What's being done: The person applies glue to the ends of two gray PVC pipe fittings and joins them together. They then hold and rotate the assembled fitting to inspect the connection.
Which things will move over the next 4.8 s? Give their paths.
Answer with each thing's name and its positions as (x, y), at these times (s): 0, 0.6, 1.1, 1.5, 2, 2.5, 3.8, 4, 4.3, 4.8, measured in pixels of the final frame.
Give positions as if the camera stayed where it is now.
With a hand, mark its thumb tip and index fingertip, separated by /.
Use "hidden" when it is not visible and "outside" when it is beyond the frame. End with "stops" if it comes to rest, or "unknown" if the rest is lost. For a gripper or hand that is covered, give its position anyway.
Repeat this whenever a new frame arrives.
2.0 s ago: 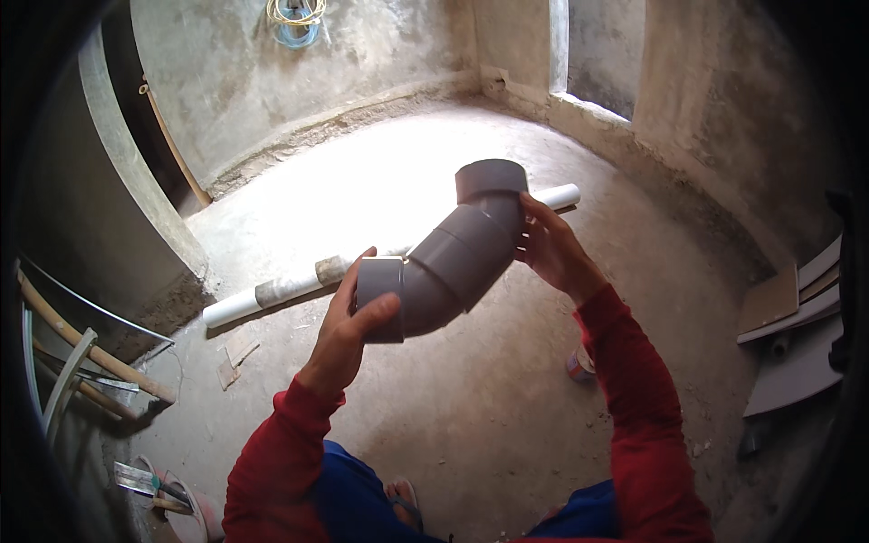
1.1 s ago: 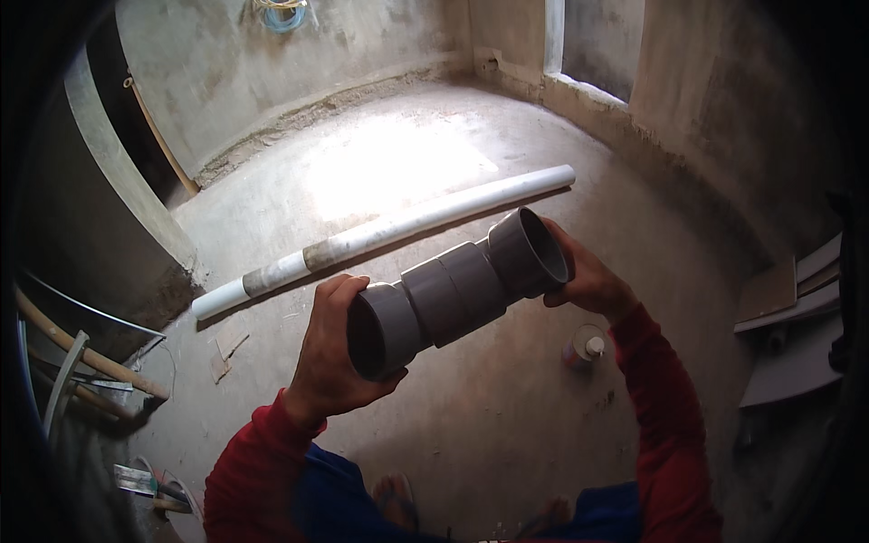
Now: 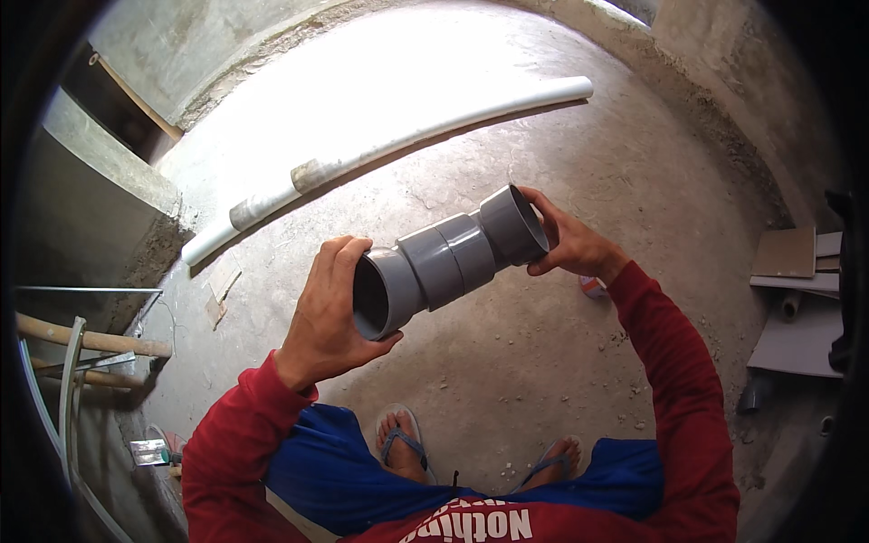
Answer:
gray PVC double elbow fitting: (447, 261) (445, 259) (440, 253) (436, 255) (432, 237) (443, 187) (490, 36) (475, 47) (490, 95) (500, 130)
left hand: (389, 331)/(374, 242) (390, 326)/(371, 238) (398, 319)/(339, 238) (394, 327)/(330, 245) (403, 317)/(334, 233) (381, 248)/(341, 157) (372, 2)/(415, 2) (368, 6)/(419, 6) (397, 28)/(436, 27) (430, 42)/(472, 48)
right hand: (531, 273)/(508, 190) (525, 272)/(506, 189) (528, 236)/(521, 169) (522, 224)/(517, 165) (525, 226)/(511, 153) (565, 180)/(553, 139) (603, 155)/(648, 63) (533, 180)/(600, 75) (567, 207)/(579, 158) (541, 209)/(478, 199)

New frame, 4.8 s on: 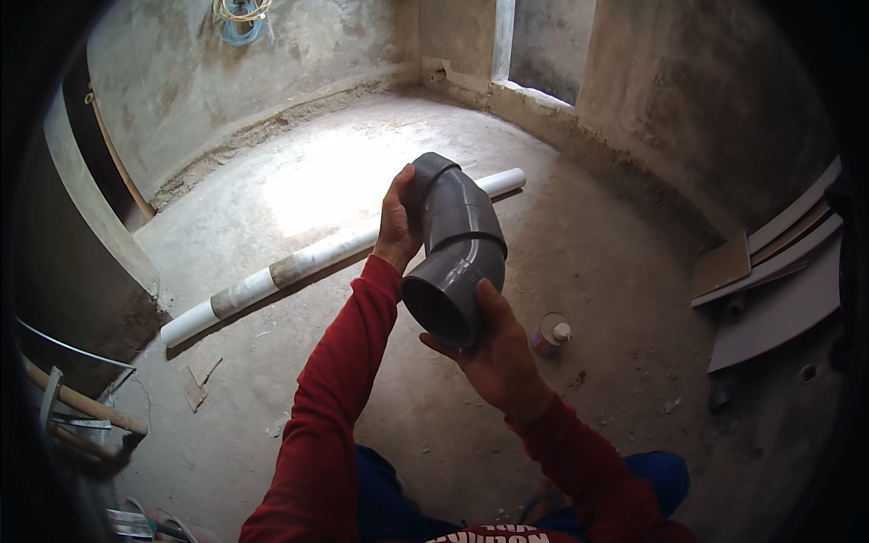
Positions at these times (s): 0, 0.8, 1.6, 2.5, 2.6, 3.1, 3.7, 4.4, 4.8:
gray PVC double elbow fitting: (459, 231) (455, 250) (454, 253) (452, 263) (453, 258) (460, 255) (458, 252) (460, 247) (477, 250)
left hand: (406, 165)/(434, 168) (406, 179)/(425, 189) (421, 194)/(415, 202) (405, 212)/(406, 218) (405, 211)/(406, 216) (407, 206)/(410, 208) (408, 197)/(413, 207) (389, 184)/(393, 198) (390, 182)/(410, 184)
right hand: (491, 277)/(449, 279) (466, 301)/(440, 297) (474, 296)/(452, 297) (459, 303)/(443, 305) (460, 302)/(443, 304) (472, 294)/(451, 295) (474, 292)/(452, 294) (491, 310)/(471, 291) (523, 311)/(502, 268)

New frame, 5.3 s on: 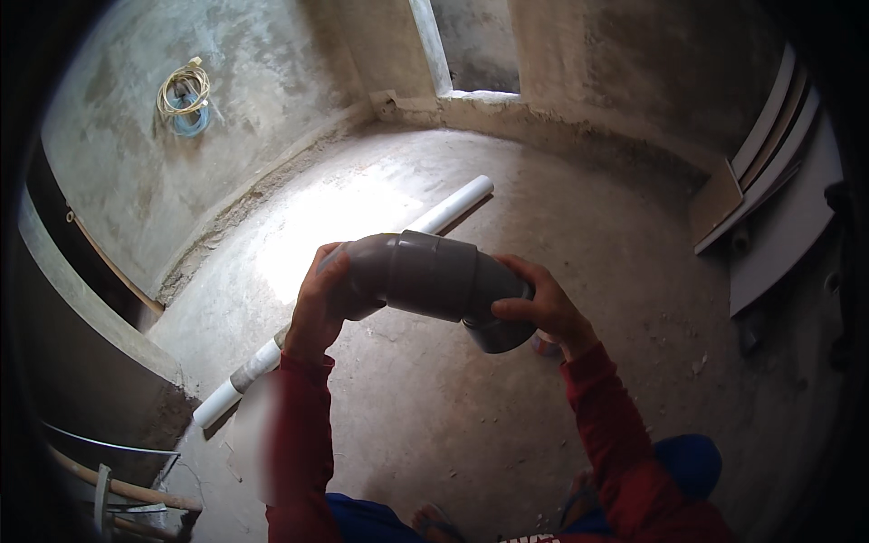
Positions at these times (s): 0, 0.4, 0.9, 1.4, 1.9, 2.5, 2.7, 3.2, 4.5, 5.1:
gray PVC double elbow fitting: (432, 277) (440, 281) (444, 280) (427, 277) (376, 238) (401, 244) (398, 255) (397, 262) (409, 286) (421, 261)
left hand: (341, 250)/(355, 244) (344, 257)/(360, 248) (343, 263)/(347, 235) (309, 248)/(353, 230) (314, 237)/(345, 231) (314, 242)/(348, 236) (312, 250)/(345, 244) (318, 253)/(353, 249) (281, 265)/(307, 255) (296, 255)/(347, 237)
right hand: (490, 310)/(479, 263) (503, 317)/(490, 264) (510, 327)/(497, 255) (495, 333)/(492, 233) (290, 465)/(218, 425) (254, 506)/(221, 493) (261, 529)/(234, 522) (450, 307)/(453, 219) (486, 365)/(483, 260) (497, 320)/(498, 219)

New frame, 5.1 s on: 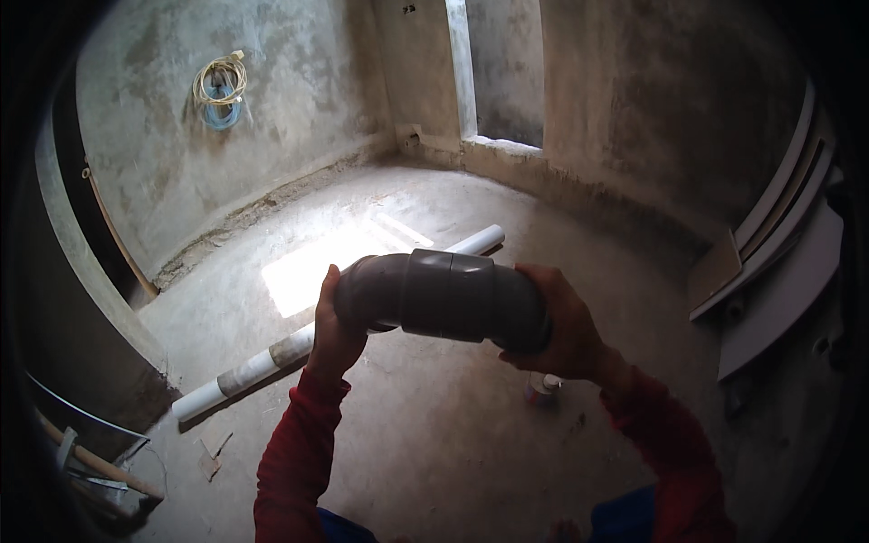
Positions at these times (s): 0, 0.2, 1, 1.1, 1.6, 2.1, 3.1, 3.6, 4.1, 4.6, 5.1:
gray PVC double elbow fitting: (447, 295) (451, 293) (424, 409) (425, 411) (434, 416) (438, 413) (438, 413) (444, 412) (368, 392) (86, 183) (91, 184)
left hand: (330, 269)/(378, 262) (345, 274)/(384, 271) (379, 447)/(376, 416) (388, 446)/(385, 413) (414, 450)/(407, 419) (415, 449)/(406, 417) (416, 448)/(408, 420) (429, 443)/(417, 413) (325, 400)/(336, 394) (67, 219)/(90, 243) (77, 192)/(88, 201)
right hand: (506, 354)/(521, 268) (512, 344)/(521, 262) (465, 408)/(435, 380) (465, 410)/(435, 382) (473, 423)/(441, 389) (469, 398)/(477, 369) (464, 394)/(473, 374) (467, 407)/(463, 375) (426, 361)/(418, 390) (88, 159)/(95, 213) (81, 171)/(97, 200)

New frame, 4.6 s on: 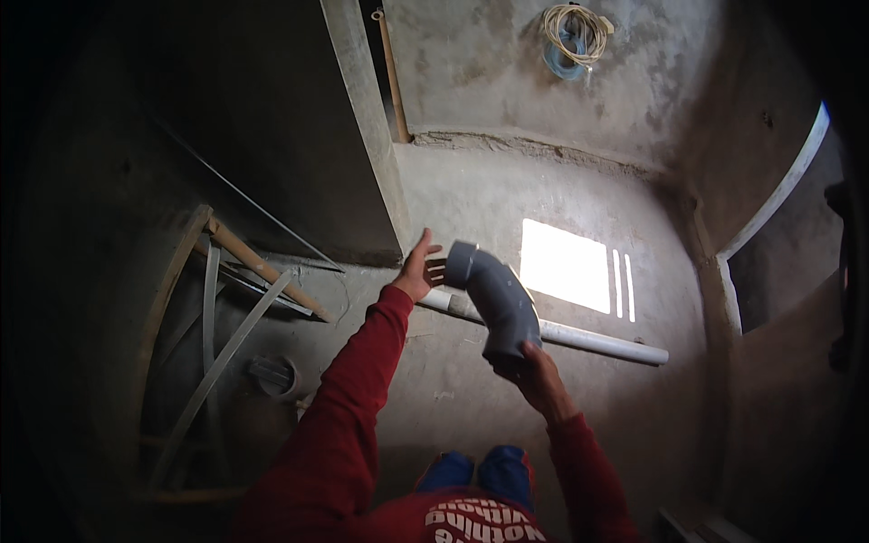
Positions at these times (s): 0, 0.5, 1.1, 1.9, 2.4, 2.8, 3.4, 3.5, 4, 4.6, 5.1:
gray PVC double elbow fitting: (498, 296) (461, 195) (428, 157) (398, 134) stops
left hand: (430, 230)/(446, 251) (429, 168)/(438, 176) (402, 135)/(409, 144) (369, 124)/(381, 133) stops
right hand: (527, 343)/(507, 342) (474, 227)/(473, 236) (444, 158)/(439, 182) (413, 125)/(412, 146) (416, 124)/(411, 145) (428, 132)/(420, 152) stops

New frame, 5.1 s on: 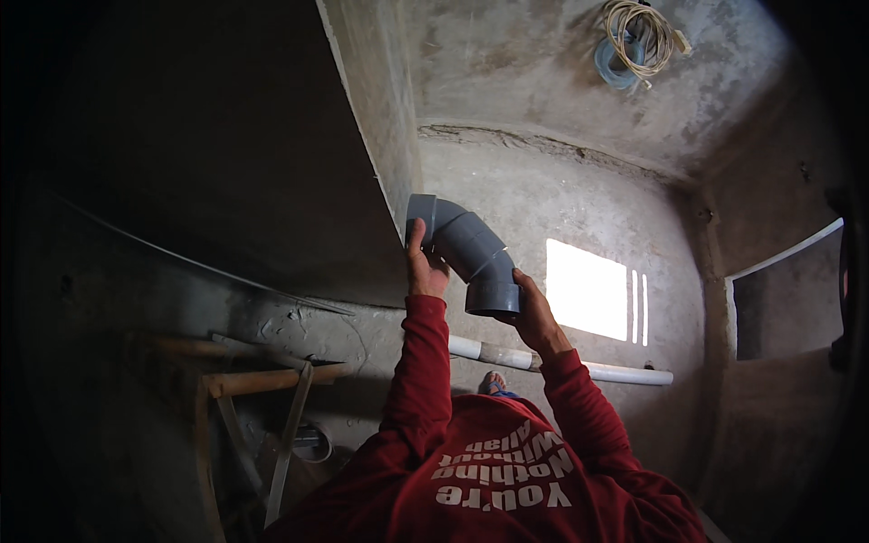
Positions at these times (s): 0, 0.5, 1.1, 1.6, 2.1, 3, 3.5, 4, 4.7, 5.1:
gray PVC double elbow fitting: (467, 246) (467, 244) (468, 242) (467, 240) (466, 240) (465, 239) (466, 237) (500, 236) (548, 234) (528, 221)
left hand: (418, 221)/(426, 217) (417, 220)/(425, 216) (414, 218)/(424, 211) (412, 216)/(426, 210) (413, 215)/(424, 209) (412, 212)/(424, 208) (412, 211)/(424, 209) (409, 240)/(405, 216) (448, 155)/(458, 71) (535, 145)/(539, 68)
right hand: (517, 271)/(496, 275) (516, 269)/(496, 275) (515, 267)/(497, 272) (514, 266)/(497, 271) (514, 264)/(497, 270) (514, 262)/(496, 267) (503, 261)/(489, 265) (532, 265)/(513, 267) (576, 263)/(556, 264) (563, 247)/(536, 249)

